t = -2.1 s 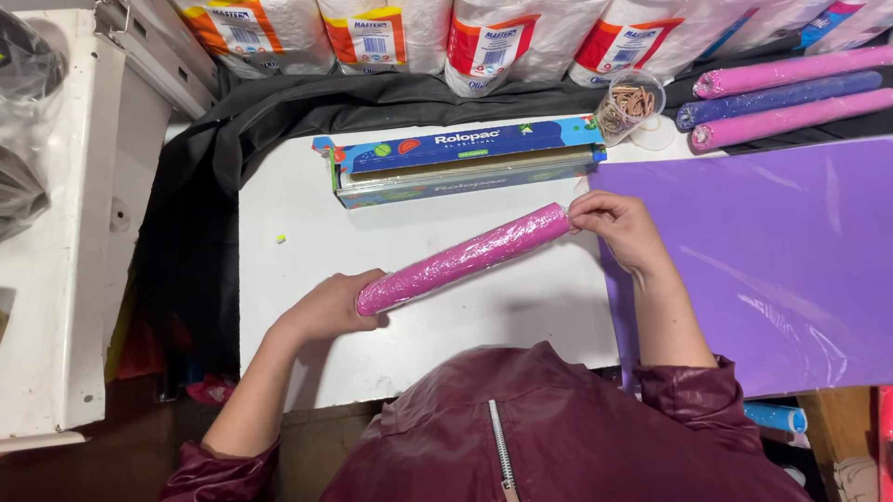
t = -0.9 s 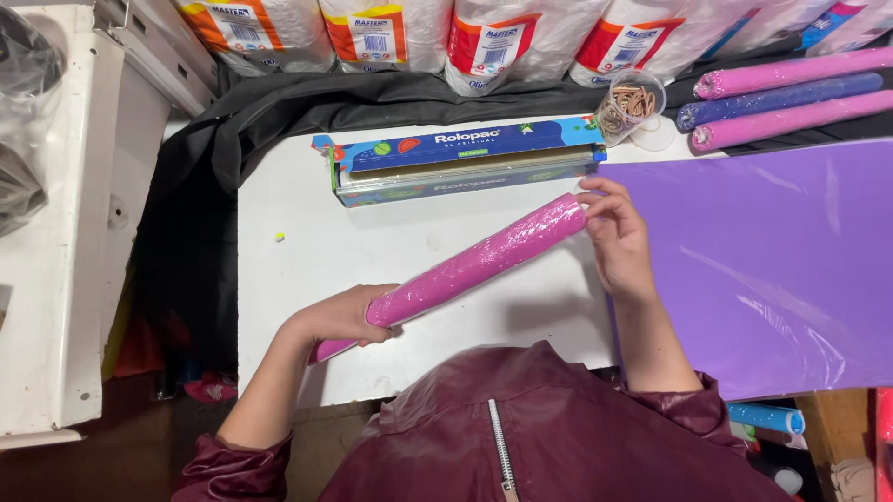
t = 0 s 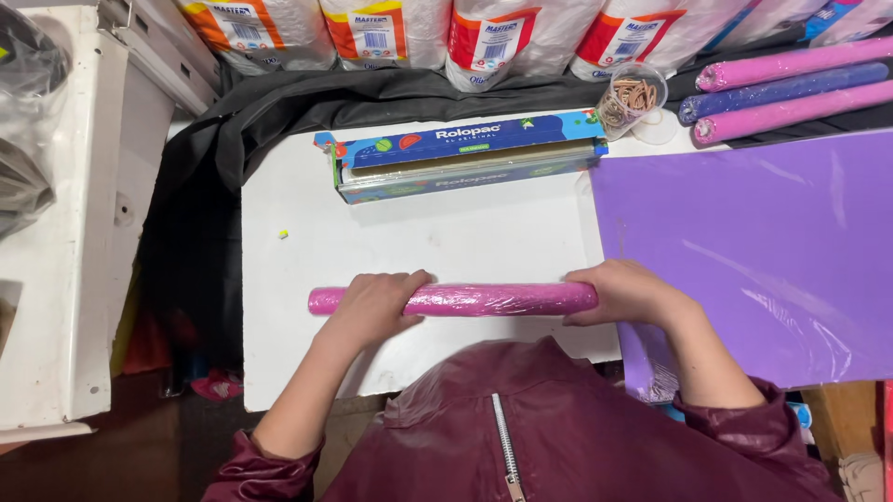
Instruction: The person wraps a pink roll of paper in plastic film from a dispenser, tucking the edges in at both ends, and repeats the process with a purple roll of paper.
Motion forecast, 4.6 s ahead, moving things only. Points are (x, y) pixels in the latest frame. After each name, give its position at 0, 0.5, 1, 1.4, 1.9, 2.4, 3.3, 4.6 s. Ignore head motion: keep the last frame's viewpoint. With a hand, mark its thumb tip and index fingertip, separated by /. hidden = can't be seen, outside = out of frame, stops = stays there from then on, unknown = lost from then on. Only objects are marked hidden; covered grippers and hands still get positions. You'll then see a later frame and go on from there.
pink paper roll wrapped in film: (453, 300) (846, 217) (836, 70) (798, 53) stops
left hand: (418, 317)/(426, 281) (370, 228)/(351, 188) (360, 215)/(346, 173) (374, 214)/(360, 172) (361, 203)/(328, 141) (358, 201)/(334, 139) (359, 208)/(312, 145) (437, 277)/(435, 242)
right hand: (572, 324)/(569, 302) (808, 241)/(784, 235) (803, 66)/(846, 72) (686, 110)/(684, 115) (596, 167)/(594, 150) (567, 162)/(566, 155) (404, 210)/(391, 195) (605, 267)/(622, 257)

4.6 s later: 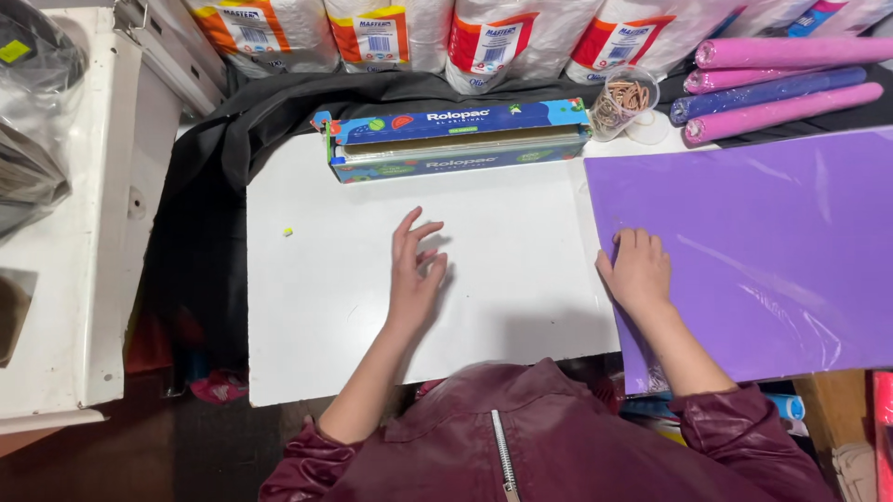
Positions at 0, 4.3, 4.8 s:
purple paper sheet: hidden (373, 234) (351, 194)
left hand: (442, 260)/(440, 227) (167, 200)/(188, 178) (160, 62)/(156, 57)
right hand: (603, 256)/(619, 246) (588, 195)/(614, 151) (543, 244)/(559, 241)

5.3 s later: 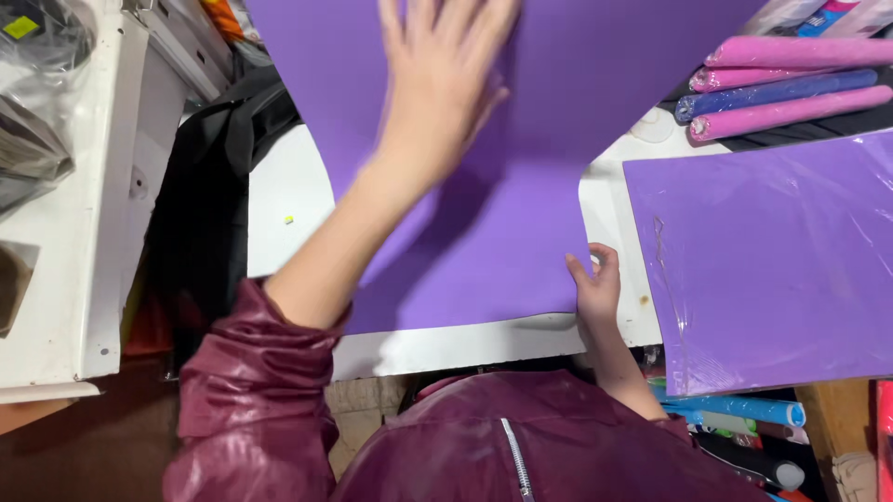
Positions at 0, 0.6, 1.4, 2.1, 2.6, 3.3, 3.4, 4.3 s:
purple paper sheet: (474, 139) (457, 153) (456, 155) (460, 153) (460, 157) (458, 157) (456, 153) (455, 135)
right hand: (572, 256)/(591, 247) (542, 277)/(562, 252) (548, 274)/(555, 274) (534, 277)/(518, 274) (488, 315)/(483, 276) (547, 275)/(541, 268) (550, 262)/(547, 261) (565, 235)/(564, 234)

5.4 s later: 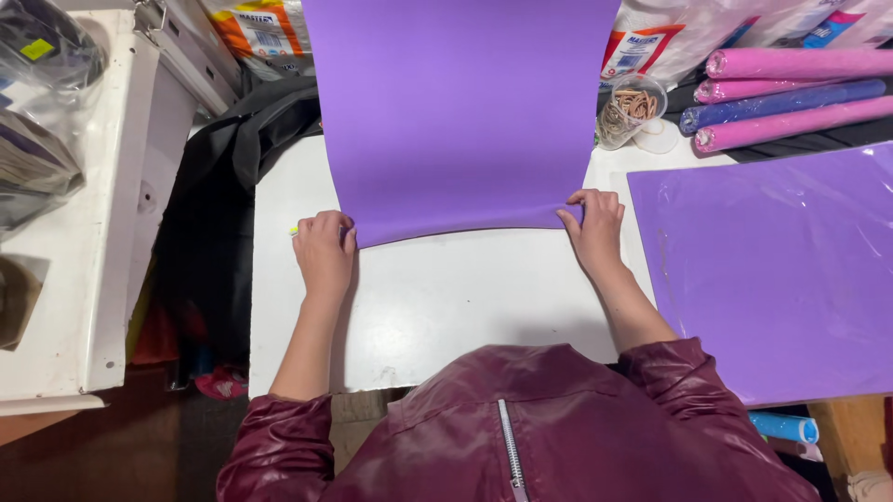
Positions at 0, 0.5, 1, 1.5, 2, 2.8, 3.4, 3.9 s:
purple paper sheet: (460, 120) (469, 123) (469, 123) (471, 145) (475, 167) (474, 175) (476, 180) (473, 212)
left hand: (353, 233)/(348, 227) (360, 240)/(357, 232) (365, 252)/(361, 240) (375, 251)/(376, 243) (373, 247)/(379, 237) (419, 245)/(430, 232) (439, 245)/(443, 213) (455, 269)/(450, 226)
right hand: (559, 213)/(569, 205) (566, 221)/(571, 213) (565, 233)/(568, 215) (574, 219)/(578, 216) (579, 227)/(579, 220) (565, 222)/(566, 214) (521, 227)/(526, 208) (500, 245)/(513, 221)

